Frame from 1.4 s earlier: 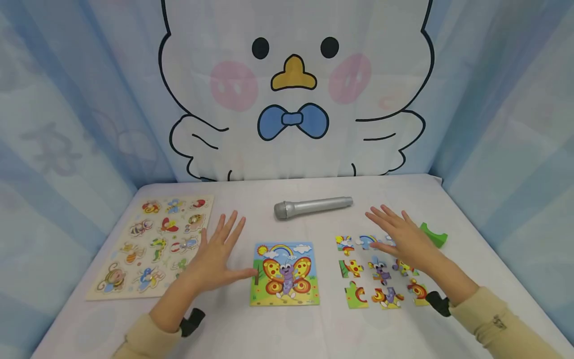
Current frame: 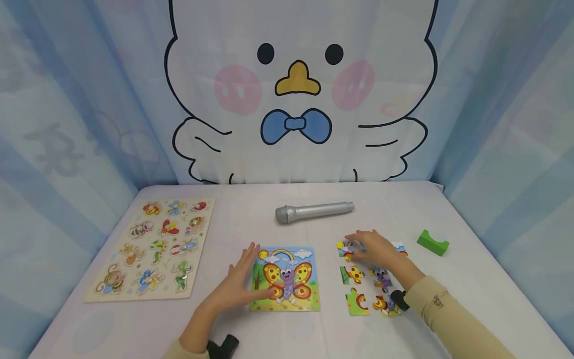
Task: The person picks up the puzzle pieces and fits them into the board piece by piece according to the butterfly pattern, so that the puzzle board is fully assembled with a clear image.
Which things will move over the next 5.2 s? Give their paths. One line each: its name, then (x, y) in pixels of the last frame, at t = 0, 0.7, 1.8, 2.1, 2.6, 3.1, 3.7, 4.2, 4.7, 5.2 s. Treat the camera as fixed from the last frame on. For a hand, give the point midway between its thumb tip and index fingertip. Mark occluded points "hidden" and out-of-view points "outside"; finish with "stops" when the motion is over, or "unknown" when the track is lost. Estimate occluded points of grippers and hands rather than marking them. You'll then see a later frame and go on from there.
sun corner puzzle piece: (345, 248) (345, 248) (304, 253) (290, 256) (278, 256) (270, 255) stops
left hand: (268, 266) (266, 279) unknown
right hand: (349, 246) (348, 248) (308, 254) (296, 259) (283, 259) (277, 260) (272, 259) (272, 256) (283, 247) (307, 241)

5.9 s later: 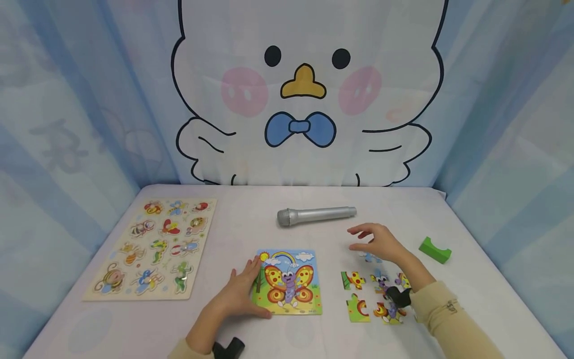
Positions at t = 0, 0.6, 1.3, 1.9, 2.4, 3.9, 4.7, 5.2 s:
rainbow puzzle piece: (370, 257) (370, 257) (370, 254) (363, 251) (344, 250) (285, 260) stops
right hand: (350, 238) (370, 247) (375, 253) (370, 253) (351, 252) (294, 262) (289, 264) (289, 263)

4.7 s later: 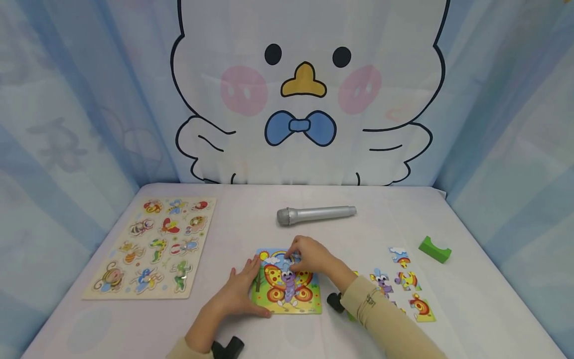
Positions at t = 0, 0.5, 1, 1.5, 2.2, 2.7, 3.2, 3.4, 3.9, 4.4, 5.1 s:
cloud and wingtip puzzle piece: hidden hidden hidden hidden hidden (399, 253) (399, 253) (399, 254) (401, 255) (395, 252) (359, 249)
right hand: (288, 263) (288, 262) (296, 255) (318, 250) (362, 245) (383, 248) (399, 251) (402, 253) (404, 255) (397, 252) (362, 249)

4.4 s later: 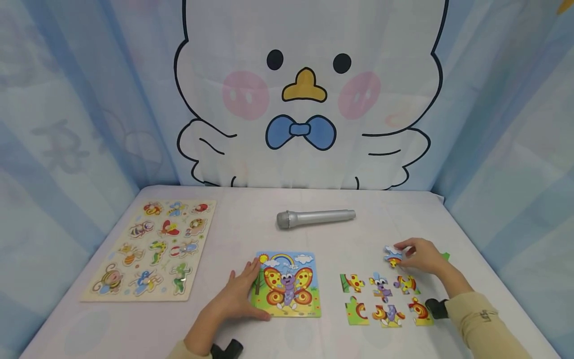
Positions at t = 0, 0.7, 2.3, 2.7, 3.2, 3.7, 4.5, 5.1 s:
cloud and wingtip puzzle piece: (394, 255) (358, 252) (307, 259) stops
right hand: (396, 256) (361, 252) (308, 263) (307, 264) (310, 258) (326, 258) (351, 275) (354, 280)

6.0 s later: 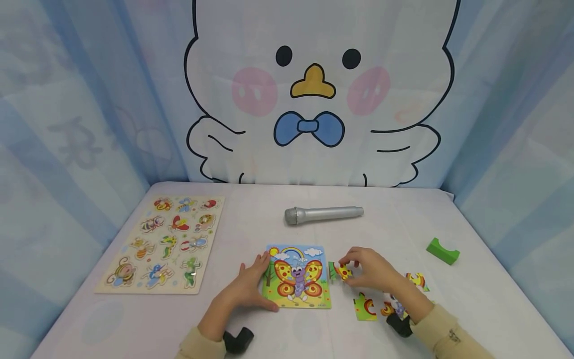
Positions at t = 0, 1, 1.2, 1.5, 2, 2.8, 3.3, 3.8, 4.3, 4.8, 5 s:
tree and wing puzzle piece: (341, 271) (283, 271) (280, 270) stops
right hand: (341, 272) (289, 272) (284, 272) (284, 273) (283, 274) (279, 274) (280, 274) (293, 266) (331, 263) (371, 268) (381, 274)

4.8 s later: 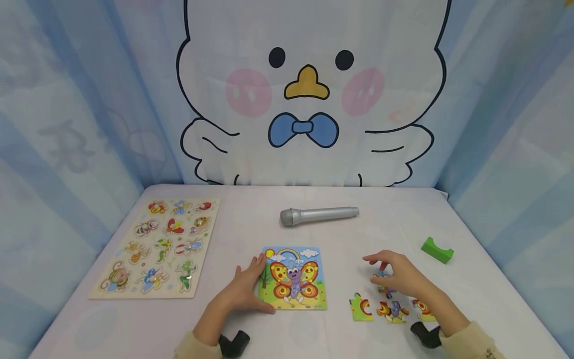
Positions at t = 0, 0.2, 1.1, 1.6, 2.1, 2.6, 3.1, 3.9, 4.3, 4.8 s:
purple butterfly face puzzle piece: (384, 278) (384, 278) (386, 282) (385, 281) (379, 276) (352, 273) (324, 272) (297, 275) stops
right hand: (366, 268) (376, 274) (385, 281) (386, 280) (380, 274) (354, 271) (327, 270) (298, 275) stops

